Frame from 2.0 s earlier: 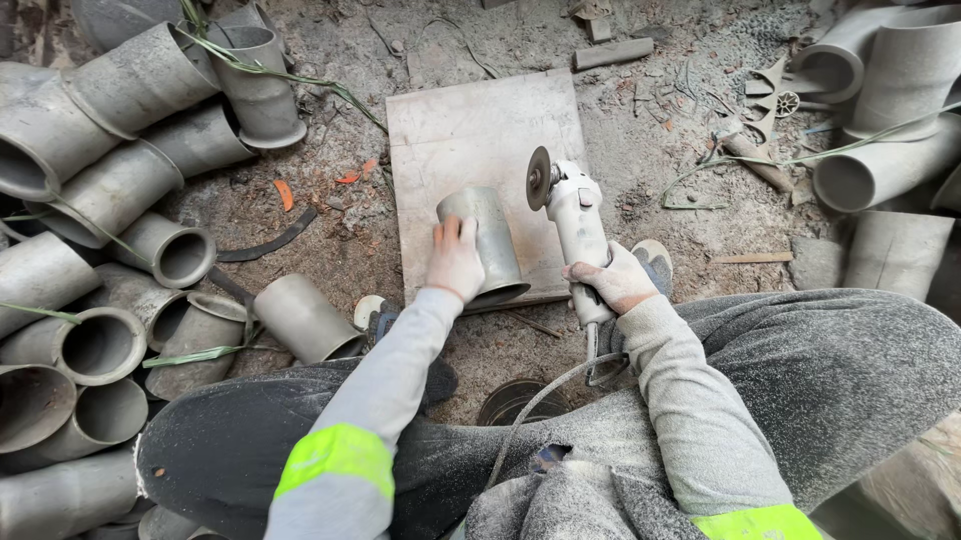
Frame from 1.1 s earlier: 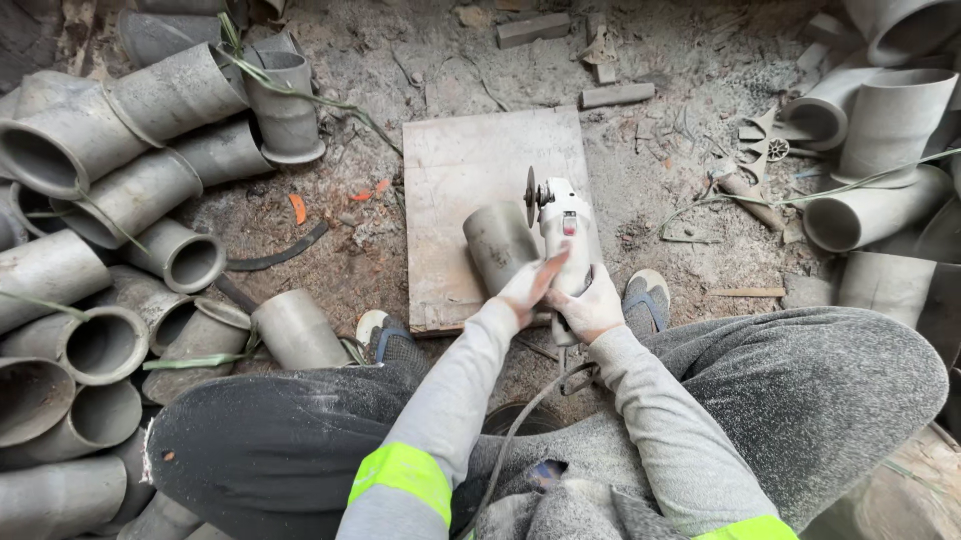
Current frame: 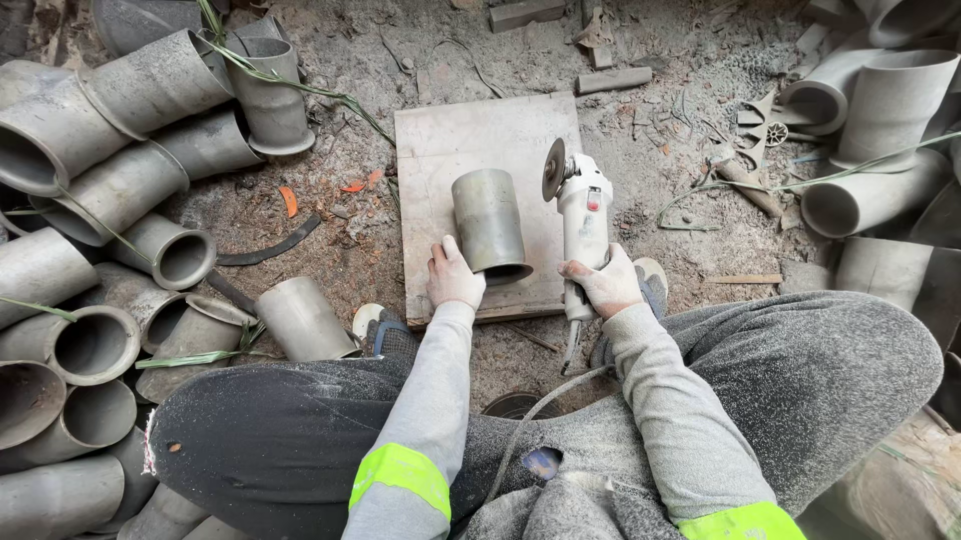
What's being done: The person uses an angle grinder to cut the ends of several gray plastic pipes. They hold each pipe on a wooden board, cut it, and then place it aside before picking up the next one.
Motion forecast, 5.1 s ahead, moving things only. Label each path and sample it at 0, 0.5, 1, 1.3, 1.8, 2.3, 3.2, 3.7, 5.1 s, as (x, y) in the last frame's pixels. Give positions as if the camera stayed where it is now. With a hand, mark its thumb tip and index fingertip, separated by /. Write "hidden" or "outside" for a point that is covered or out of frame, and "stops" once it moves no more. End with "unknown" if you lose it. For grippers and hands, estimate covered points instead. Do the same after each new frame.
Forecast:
white angle grinder: (584, 222) (583, 224) (579, 223) (580, 222) (566, 230) (544, 230) (538, 231) stops
gray flanged plastic pipe: (490, 225) (503, 227) (470, 224) stops
left hand: (481, 274)/(449, 239) (496, 276)/(462, 234) (444, 268)/(422, 246) (441, 263)/(420, 235) (573, 251)/(579, 250) (555, 253)/(557, 248) (551, 253)/(551, 247) (548, 252)/(548, 247) (542, 217)/(542, 230)
right hand: (564, 267)/(590, 250) (564, 267)/(588, 251) (561, 269)/(585, 254) (562, 269)/(585, 254) (547, 287)/(583, 258) (737, 151)/(762, 106) (654, 182)/(689, 132) (659, 180)/(716, 110) (525, 289)/(551, 260)

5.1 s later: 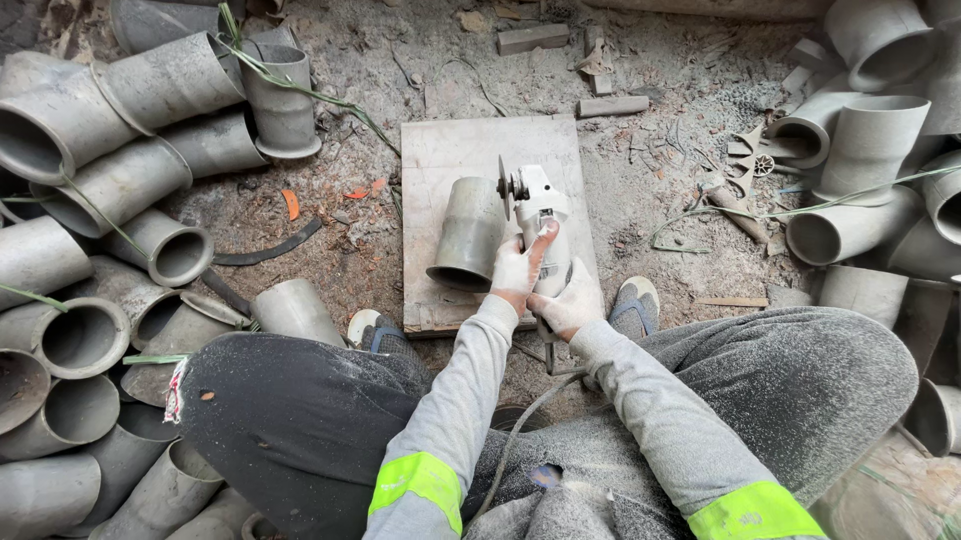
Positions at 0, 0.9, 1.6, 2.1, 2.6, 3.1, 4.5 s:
white angle grinder: (544, 237) (547, 244) (540, 243) (575, 227) (563, 213) (548, 193) (543, 190)
gray flanged plastic pipe: (468, 233) (468, 233) (468, 233) (468, 233) (505, 237) (498, 229) (497, 227)
left hand: (552, 229)/(549, 243) (546, 233)/(545, 262) (535, 226)/(543, 259) (451, 294)/(423, 240) (478, 272)/(466, 239) stops
right hand: (531, 299)/(556, 272) (524, 303)/(564, 280) (525, 300)/(564, 280) (555, 285)/(571, 264) (546, 271)/(560, 250) (534, 245)/(550, 226) (531, 242)/(542, 226)

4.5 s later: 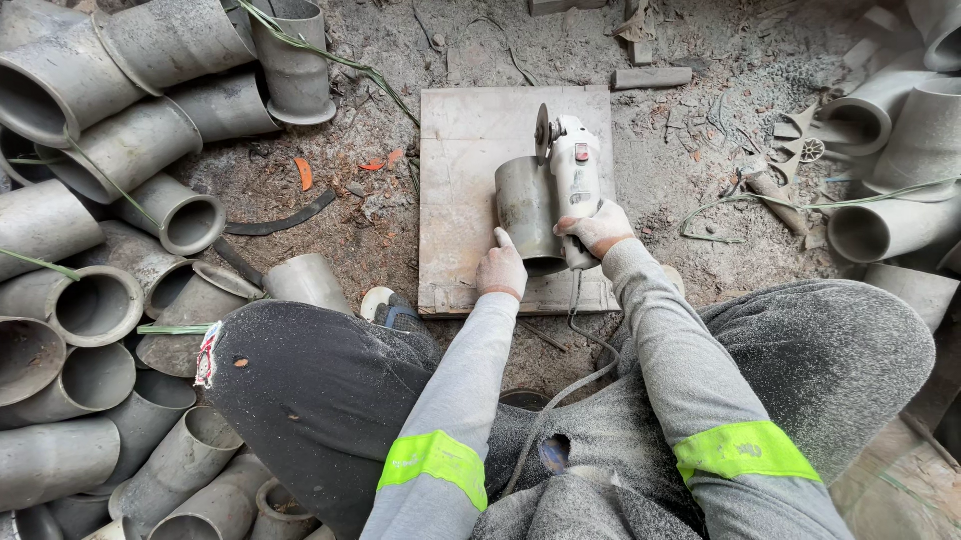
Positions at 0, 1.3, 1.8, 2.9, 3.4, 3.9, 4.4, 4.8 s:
white angle grinder: (575, 175) (578, 201) (580, 212) (587, 242) (589, 252) (590, 262) (592, 266) (601, 267)
right hand: (560, 229)/(572, 213) (563, 258)/(578, 241) (565, 270)/(579, 254) (571, 298)/(586, 279) (573, 310)/(588, 292) (575, 322)/(591, 304) (577, 327)/(592, 305) (589, 321)/(599, 305)

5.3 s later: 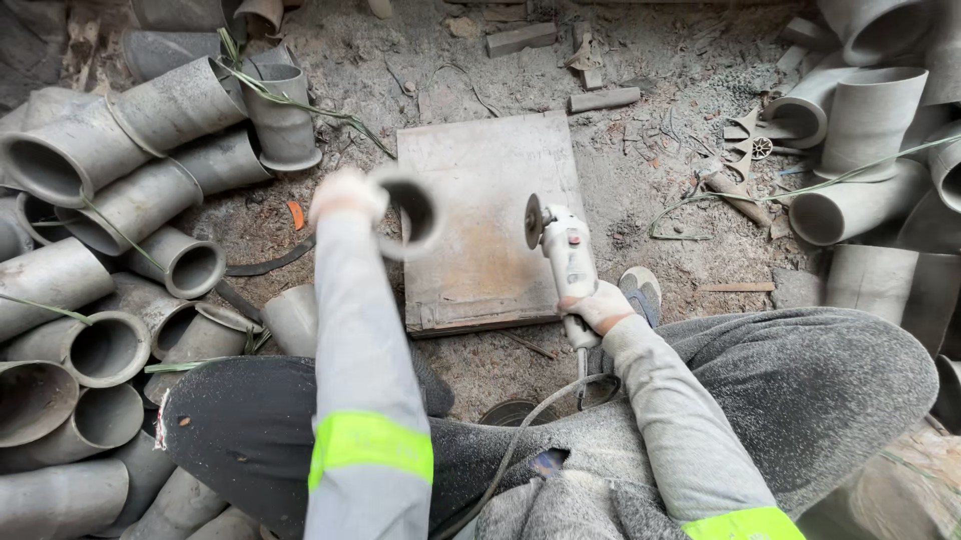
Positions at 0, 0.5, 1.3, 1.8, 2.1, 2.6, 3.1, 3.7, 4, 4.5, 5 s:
white angle grinder: (569, 262) (572, 242) (556, 242) (576, 238) (573, 234) (550, 208) (536, 200) (532, 201) (532, 202) (533, 209) (534, 217)
gray flanged plastic pipe: (291, 320) (291, 320) (328, 317) (480, 248) (488, 245) (499, 239) (495, 241) stops
left hand: (366, 191)/(354, 198) (368, 116)/(361, 103) (317, 263)/(315, 267) (479, 225)/(476, 199) (490, 307)/(464, 242) (484, 287)/(463, 246) stops
right hand: (561, 303)/(569, 293) (560, 295)/(567, 286) (548, 289)/(553, 279) (564, 287)/(571, 277) (559, 283)/(568, 270) (537, 261)/(550, 248) (525, 254)/(540, 236) (522, 255)/(538, 238) (523, 255)/(539, 239) (524, 261)/(538, 248) (526, 270)/(542, 258)

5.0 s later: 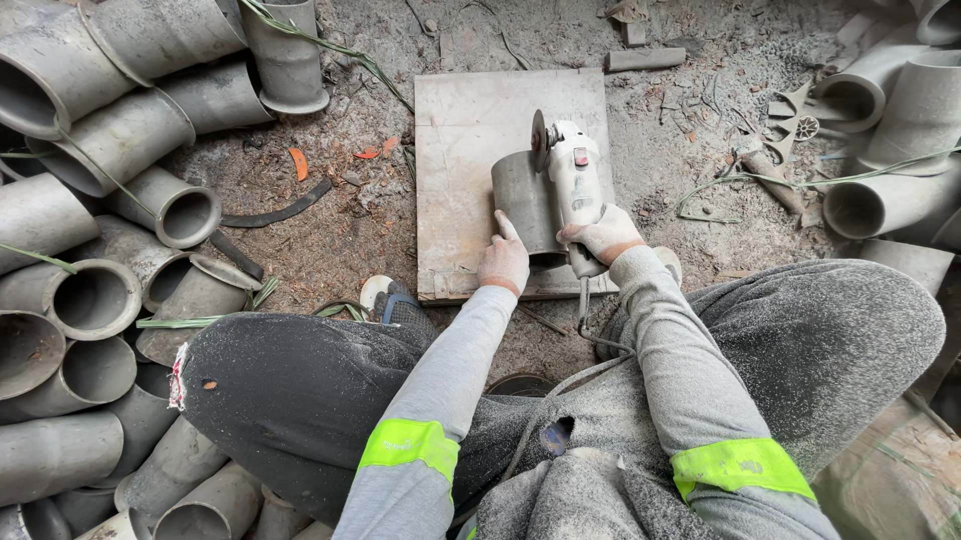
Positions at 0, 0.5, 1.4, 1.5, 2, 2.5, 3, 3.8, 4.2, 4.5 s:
white angle grinder: (575, 181) (577, 189) (578, 209) (578, 209) (583, 225) (586, 239) (590, 251) (590, 261) (618, 231) (603, 233)
gray flanged plastic pipe: (527, 207) (527, 206) (526, 206) (526, 206) (527, 205) (527, 204) (529, 204) (526, 199) (496, 220) (401, 155)
left hand: (514, 247)/(492, 209) (514, 246)/(492, 209) (514, 246)/(493, 209) (514, 245)/(493, 209) (515, 244)/(493, 208) (516, 243)/(493, 208) (517, 242)/(494, 207) (517, 244)/(493, 206) (468, 217)/(461, 225) (378, 135)/(375, 127)
right hand: (563, 238)/(579, 226) (563, 245)/(578, 230) (566, 266)/(580, 250) (567, 267)/(579, 252) (569, 282)/(583, 265) (573, 298)/(587, 281) (577, 310)/(592, 290) (581, 320)/(600, 300) (600, 288)/(610, 272) (589, 284)/(598, 277)

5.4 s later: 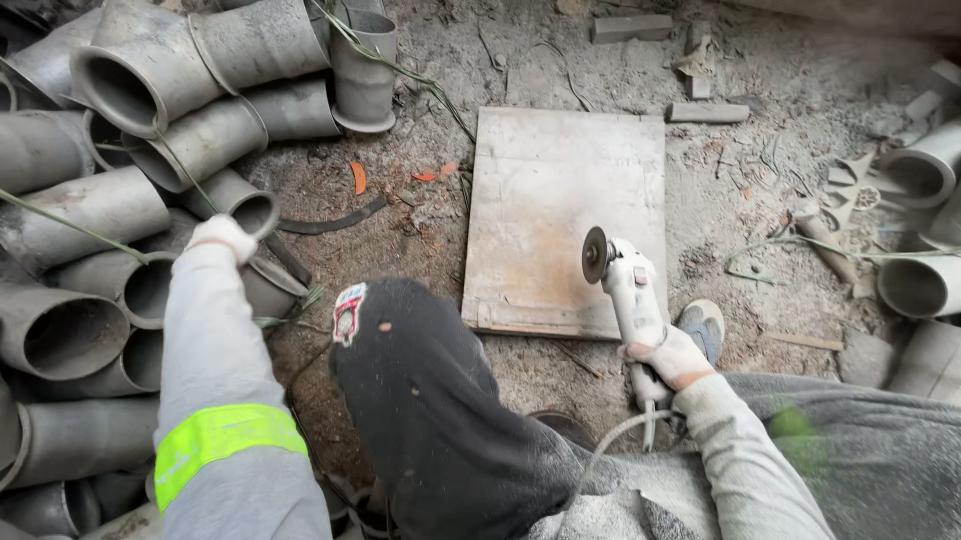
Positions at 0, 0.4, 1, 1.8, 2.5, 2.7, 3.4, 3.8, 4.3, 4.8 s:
white angle grinder: (634, 300) (624, 300) (641, 289) (671, 298) (706, 282) (697, 276) (678, 270) (642, 238) (631, 223) (632, 220)
gray flanged plastic pipe: (363, 72) (361, 41) (345, 198) (259, 38) (562, 252) (573, 281) (582, 272) (587, 262) stops
green plastic twine: (410, 75) (410, 75) (372, 178) (493, 106) (490, 88) stops
left hand: (253, 224)/(235, 222) (397, 50)/outside (319, 192)/(300, 165) (137, 29)/(133, 32) (539, 180)/(529, 178) (576, 228)/(561, 209) (553, 316)/(533, 256) (557, 293)/(539, 253) stops
right hand: (628, 350)/(632, 341) (619, 347)/(624, 331) (628, 345)/(635, 327) (650, 348)/(657, 333) (681, 330)/(685, 319) (674, 328)/(678, 320) (653, 321)/(661, 306) (622, 293)/(632, 281) (611, 275)/(624, 262) (611, 271)/(623, 258)

